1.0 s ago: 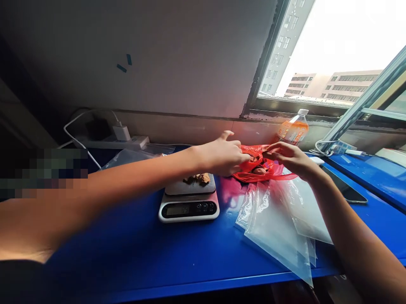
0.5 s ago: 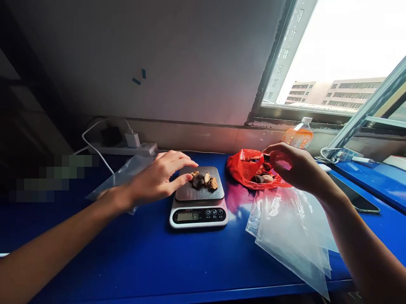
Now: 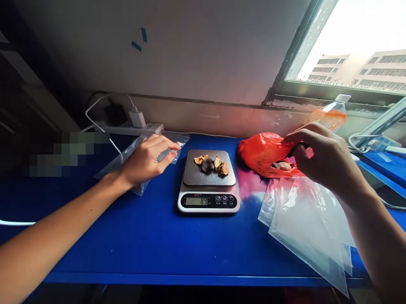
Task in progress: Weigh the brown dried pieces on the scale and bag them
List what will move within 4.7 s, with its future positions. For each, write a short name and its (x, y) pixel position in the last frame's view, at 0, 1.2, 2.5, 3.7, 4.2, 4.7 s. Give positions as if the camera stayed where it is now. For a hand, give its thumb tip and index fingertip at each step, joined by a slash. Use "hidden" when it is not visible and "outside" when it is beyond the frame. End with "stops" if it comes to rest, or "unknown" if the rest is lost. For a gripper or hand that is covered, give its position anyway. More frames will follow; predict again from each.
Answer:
tan dried piece: hidden (220, 193) (195, 175) stops
left hand: (176, 152)/(180, 150) (213, 192)/(214, 194) (190, 169)/(193, 163) (185, 170)/(192, 166) (184, 168)/(192, 159) (184, 167)/(191, 160)
right hand: (301, 146)/(284, 145) (225, 197)/(229, 197) (256, 176)/(252, 180) (249, 179)/(245, 184) unknown

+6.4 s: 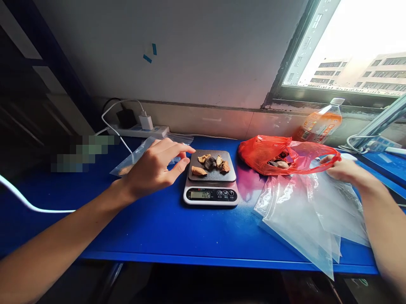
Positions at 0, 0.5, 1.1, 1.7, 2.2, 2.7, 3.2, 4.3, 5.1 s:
clear zip bag: hidden hidden (203, 217) (150, 206) (150, 202) (154, 194) (110, 252) (139, 262) (151, 192)
left hand: (186, 159)/(193, 154) (177, 146)/(184, 144) (183, 158)/(192, 149) (205, 184)/(206, 188) (208, 177)/(209, 180) (204, 176)/(203, 183) (182, 160)/(182, 177) (180, 207)/(188, 207) (171, 157)/(182, 152)

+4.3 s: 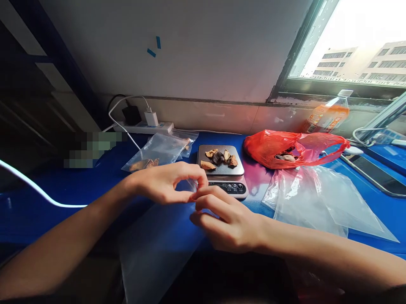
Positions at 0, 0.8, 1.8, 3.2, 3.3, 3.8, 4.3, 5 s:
clear zip bag: (159, 249) (165, 185) (156, 165) (163, 161) (163, 165) (166, 168) (162, 153) (167, 180)
tan dried piece: (207, 165) (207, 165) hidden hidden hidden hidden hidden (150, 207)
bunch of dark and tan dried pieces: (221, 158) (221, 158) (221, 158) (216, 153) (219, 143) (184, 120) (174, 152) (162, 192)
left hand: (194, 198)/(201, 199) (182, 151)/(192, 146) (178, 194)/(188, 125) (189, 170)/(188, 126) (191, 170)/(188, 125) (197, 161)/(175, 114) (190, 154)/(158, 106) (182, 146)/(181, 138)
right hand: (203, 217)/(199, 228) (198, 199)/(182, 203) (176, 205)/(166, 202) (207, 154)/(209, 155) (205, 144)/(208, 146) (173, 106)/(175, 116) (169, 140)/(179, 147) (200, 172)/(207, 157)

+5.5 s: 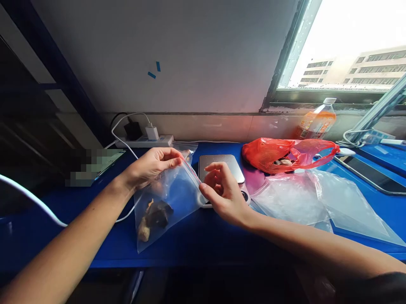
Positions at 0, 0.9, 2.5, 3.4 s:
clear zip bag: (165, 201) (179, 205) (156, 171) (156, 171)
tan dried piece: (144, 232) (150, 225) hidden hidden
left hand: (188, 161)/(183, 163) (199, 168)/(199, 170) (183, 167)/(178, 158) (180, 173)/(177, 158)
right hand: (200, 187)/(206, 174) (199, 174)/(199, 162) (272, 146)/(271, 153) (302, 137)/(294, 137)

